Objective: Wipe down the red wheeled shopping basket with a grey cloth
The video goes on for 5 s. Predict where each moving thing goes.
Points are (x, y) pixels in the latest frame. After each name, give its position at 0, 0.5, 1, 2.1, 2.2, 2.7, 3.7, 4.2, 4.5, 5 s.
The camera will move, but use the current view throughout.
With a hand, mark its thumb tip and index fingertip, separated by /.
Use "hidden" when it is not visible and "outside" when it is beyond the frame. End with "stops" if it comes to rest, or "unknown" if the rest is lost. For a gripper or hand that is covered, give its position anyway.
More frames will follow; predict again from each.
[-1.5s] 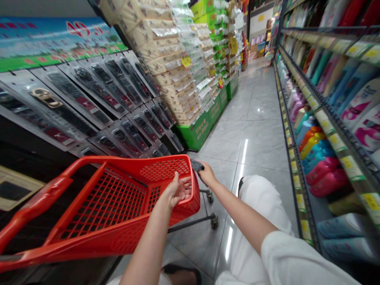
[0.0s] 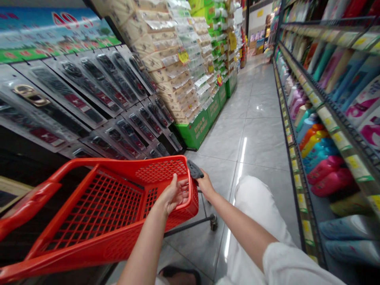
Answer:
grey cloth: (195, 170) (199, 175) (200, 176) (204, 184) (204, 185) (188, 158) (203, 177) stops
left hand: (178, 173)/(195, 178) (180, 170)/(197, 176) (179, 202)/(173, 210) (184, 187)/(178, 194) (184, 186)/(179, 192) (186, 194)/(181, 200) (189, 185)/(184, 192) (183, 189)/(177, 196) (183, 192)/(177, 199) (184, 186)/(178, 193)
right hand: (194, 176)/(191, 170) (197, 181)/(194, 176) (198, 177)/(197, 175) (201, 184)/(200, 176) (203, 184)/(202, 176) (189, 161)/(186, 159) (202, 177)/(200, 174) (199, 179)/(196, 177) (199, 174)/(196, 172) (201, 175)/(199, 171)

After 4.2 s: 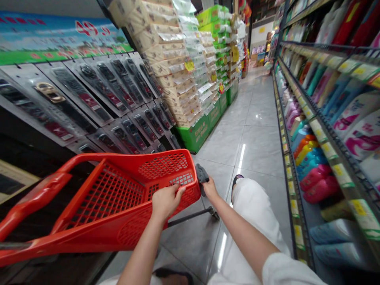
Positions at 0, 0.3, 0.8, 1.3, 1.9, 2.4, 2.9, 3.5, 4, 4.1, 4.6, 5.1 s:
red wheeled shopping basket: (123, 203) (126, 201) (126, 201) (125, 200) (123, 201) (121, 203) (122, 204) (128, 198) (127, 198) (128, 197) (131, 195) (134, 195)
grey cloth: (201, 175) (202, 174) (203, 176) (204, 176) (201, 174) (197, 178) (206, 175) (206, 183) (205, 178) (204, 178) (206, 172) (196, 168)
left hand: (184, 188)/(177, 194) (183, 190)/(177, 197) (185, 185)/(179, 192) (186, 182)/(180, 189) (186, 183)/(180, 189) (186, 187)/(180, 193) (189, 181)/(183, 188) (192, 170)/(186, 177) (157, 185)/(154, 190) (158, 187)/(152, 194) (166, 179)/(161, 186) (172, 175)/(167, 185)
right hand: (198, 180)/(196, 178) (199, 175)/(196, 173) (201, 176)/(199, 172) (200, 172)/(199, 169) (201, 178)/(198, 172) (199, 182)/(194, 174) (202, 174)/(201, 169) (204, 177)/(204, 175) (203, 178)/(203, 173) (203, 179)/(202, 173) (206, 171)/(203, 166) (195, 177)/(187, 162)

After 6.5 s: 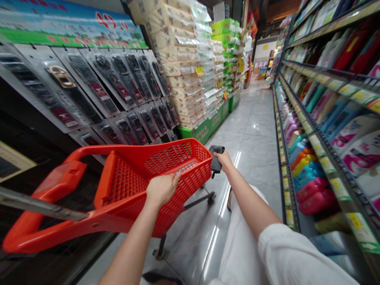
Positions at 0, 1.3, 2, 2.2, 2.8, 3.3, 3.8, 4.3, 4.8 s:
red wheeled shopping basket: (139, 190) (144, 188) (143, 187) (145, 186) (148, 186) (153, 187) (155, 192) (153, 190) (153, 189)
grey cloth: (216, 158) (222, 160) (215, 171) (211, 174) (211, 177) (216, 159) (212, 160) (204, 172) (201, 177)
left hand: (180, 174)/(173, 184) (181, 174)/(174, 183) (182, 174)/(175, 182) (184, 173)/(177, 181) (188, 171)/(183, 176) (172, 184)/(165, 191) (180, 183)/(174, 192) (179, 181)/(173, 187) (178, 182)/(173, 187)
right hand: (213, 153)/(213, 151) (221, 162)/(221, 158) (214, 173)/(213, 170) (208, 178)/(208, 173) (208, 178)/(210, 173) (213, 161)/(215, 158) (211, 165)/(211, 158) (203, 177)/(206, 167) (201, 183)/(203, 171)

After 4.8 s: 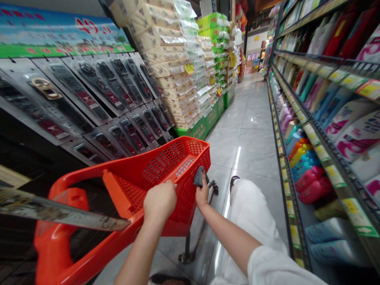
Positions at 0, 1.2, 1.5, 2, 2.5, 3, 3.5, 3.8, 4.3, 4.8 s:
grey cloth: (199, 177) (199, 182) (193, 170) (187, 175) (208, 153) (209, 161) (172, 208) (188, 185) (208, 156) (191, 185)
left hand: (173, 185)/(169, 191) (171, 186)/(167, 191) (171, 188)/(167, 192) (173, 194)/(167, 194) (171, 196)/(167, 197) (175, 182)/(169, 198) unknown
right hand: (199, 183)/(200, 170) (197, 182)/(199, 172) (196, 179)/(184, 166) (193, 184)/(177, 172) (211, 158)/(205, 149) (211, 165)/(206, 156) (175, 203)/(164, 195) (190, 185)/(181, 178) (206, 156)/(208, 147) (195, 196)/(186, 186)

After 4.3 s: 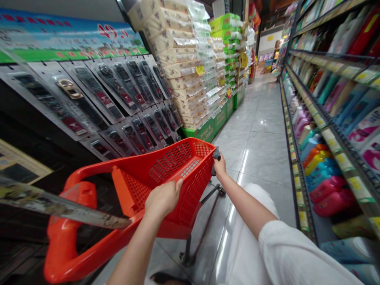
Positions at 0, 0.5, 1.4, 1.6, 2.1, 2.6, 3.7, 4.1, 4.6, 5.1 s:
red wheeled shopping basket: (154, 194) (156, 190) (161, 188) (160, 189) (158, 188) (157, 187) (152, 192) (131, 203) (123, 221) (124, 211)
grey cloth: (216, 158) (197, 187) (210, 155) (211, 172) (205, 177) (198, 175) (201, 173) (160, 197) (149, 213) (154, 209)
left hand: (181, 180)/(176, 193) (183, 173)/(175, 189) (186, 175)/(178, 191) (187, 174)/(179, 190) (187, 171)/(179, 184) (187, 167)/(179, 180) (105, 222)/(130, 218) (8, 191)/(85, 196) (8, 198)/(86, 199) (27, 186)/(92, 196)
right hand: (214, 158)/(216, 149) (200, 198)/(193, 187) (209, 165)/(211, 151) (209, 172)/(210, 162) (204, 178)/(204, 167) (197, 186)/(199, 170) (201, 180)/(201, 164) (165, 202)/(151, 189) (155, 217)/(133, 207) (161, 214)/(138, 205)

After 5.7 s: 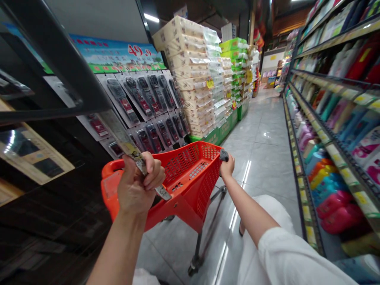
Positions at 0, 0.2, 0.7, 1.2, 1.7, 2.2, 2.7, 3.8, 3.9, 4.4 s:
red wheeled shopping basket: (175, 182) (177, 180) (173, 184) (168, 176) (173, 175) (177, 172) (180, 172) (182, 173) (183, 172) (186, 172)
grey cloth: (224, 156) (218, 166) (209, 177) (188, 184) (190, 186) (204, 172) (194, 185) (200, 199) (193, 196) (213, 185)
left hand: (128, 153)/(151, 174) (135, 149)/(156, 171) (133, 154)/(155, 175) (135, 136)/(149, 157) (135, 138)/(148, 159) (135, 137)/(146, 160) (136, 137)/(147, 160) (127, 136)/(148, 160) (127, 136)/(149, 161) (139, 144)/(162, 160)
right hand: (223, 162)/(222, 154) (220, 169)/(218, 161) (210, 185)/(204, 175) (193, 188)/(183, 177) (193, 187)/(183, 179) (205, 180)/(201, 168) (197, 191)/(191, 176) (202, 204)/(197, 192) (196, 203)/(192, 189) (211, 191)/(212, 178)

